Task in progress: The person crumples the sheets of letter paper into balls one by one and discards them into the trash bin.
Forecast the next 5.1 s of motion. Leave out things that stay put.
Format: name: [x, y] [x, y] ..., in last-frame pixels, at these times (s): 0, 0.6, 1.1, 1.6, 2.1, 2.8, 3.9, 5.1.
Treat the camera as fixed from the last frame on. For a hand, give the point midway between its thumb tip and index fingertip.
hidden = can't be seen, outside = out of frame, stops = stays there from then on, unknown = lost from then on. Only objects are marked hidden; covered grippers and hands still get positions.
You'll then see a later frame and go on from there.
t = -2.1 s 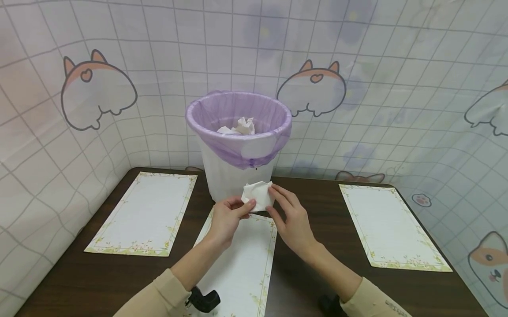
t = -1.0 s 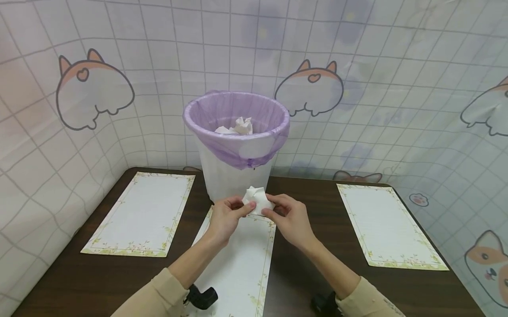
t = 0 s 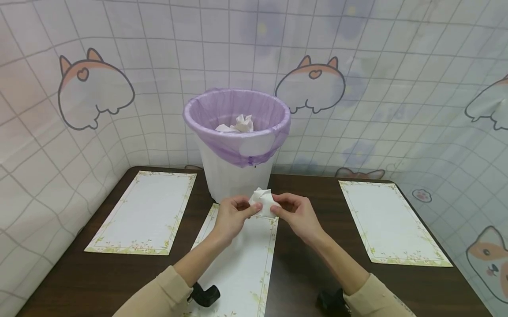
crumpled white paper ball: [264, 203] [263, 205] [261, 203] [261, 204] [262, 206] [267, 207] [282, 189] [298, 165]
left hand: [259, 205] [260, 205] [259, 203] [259, 205] [259, 206] [262, 206] [202, 147] [195, 121]
right hand: [269, 202] [268, 206] [267, 197] [265, 200] [263, 201] [268, 202] [284, 185] [300, 160]

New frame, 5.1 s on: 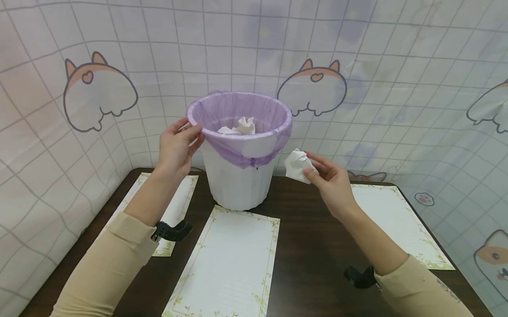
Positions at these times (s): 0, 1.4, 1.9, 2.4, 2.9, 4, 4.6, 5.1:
crumpled white paper ball: [299, 166] [281, 104] [249, 108] hidden hidden hidden hidden hidden
left hand: [198, 123] [198, 123] [198, 123] [198, 123] [192, 124] [205, 184] [223, 234] [226, 251]
right hand: [302, 161] [284, 102] [267, 102] [270, 111] [279, 120] [271, 198] [259, 224] [261, 237]

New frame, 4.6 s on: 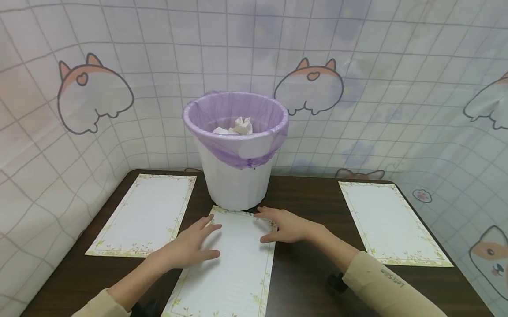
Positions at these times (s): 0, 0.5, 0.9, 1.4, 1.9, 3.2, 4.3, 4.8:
floral-bordered letter paper sheet: [230, 262] [232, 262] [240, 261] [262, 261] [278, 260] [283, 240] stops
left hand: [221, 235] [224, 251] [229, 256] unknown
right hand: [257, 224] [259, 237] [267, 237] [283, 236] [296, 233] [314, 228] stops

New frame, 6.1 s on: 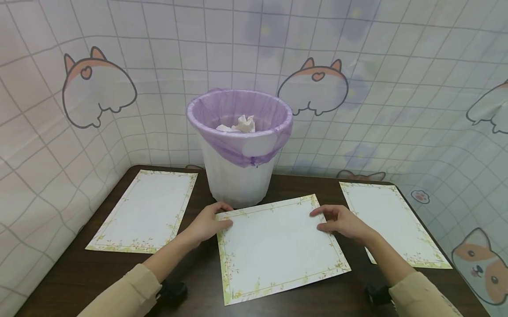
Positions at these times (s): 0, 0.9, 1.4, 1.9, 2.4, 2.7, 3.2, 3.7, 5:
floral-bordered letter paper sheet: [279, 247] [279, 244] [277, 244] [274, 245] [267, 248] stops
left hand: [233, 215] [231, 225] [230, 224] [231, 223] [234, 223] [236, 223] [239, 223] [240, 220] [257, 225]
right hand: [311, 219] [317, 222] [319, 215] [310, 221] [297, 224] [292, 224] [283, 225] [277, 228] [272, 229]

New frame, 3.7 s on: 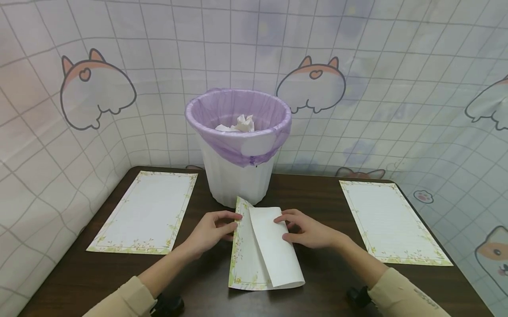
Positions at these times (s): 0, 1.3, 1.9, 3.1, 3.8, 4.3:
floral-bordered letter paper sheet: [266, 247] [269, 247] [268, 246] [256, 240] [252, 236] [251, 238]
left hand: [240, 220] [257, 224] [258, 221] [251, 218] [248, 216] [252, 220]
right hand: [277, 227] [272, 228] [272, 223] [270, 227] [268, 226] [261, 232]

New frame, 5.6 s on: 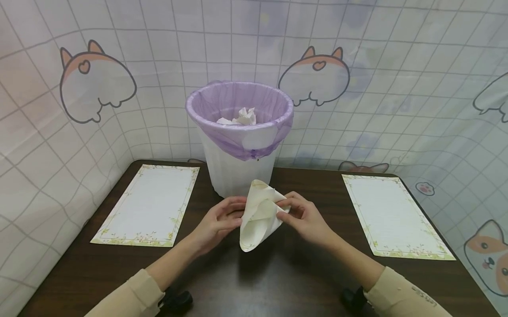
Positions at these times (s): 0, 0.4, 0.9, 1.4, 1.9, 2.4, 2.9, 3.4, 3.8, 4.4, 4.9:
floral-bordered letter paper sheet: [261, 215] [262, 213] [265, 208] [267, 210] [265, 208] [260, 202] [262, 200] [264, 204] [267, 199] [267, 200] [266, 206]
left hand: [246, 208] [248, 208] [256, 209] [263, 209] [258, 209] [253, 206] [255, 205] [258, 209] [257, 200] [262, 204] [263, 204]
right hand: [274, 210] [275, 208] [275, 203] [274, 202] [271, 203] [266, 208] [267, 209] [271, 208] [274, 203] [269, 197] [271, 204]

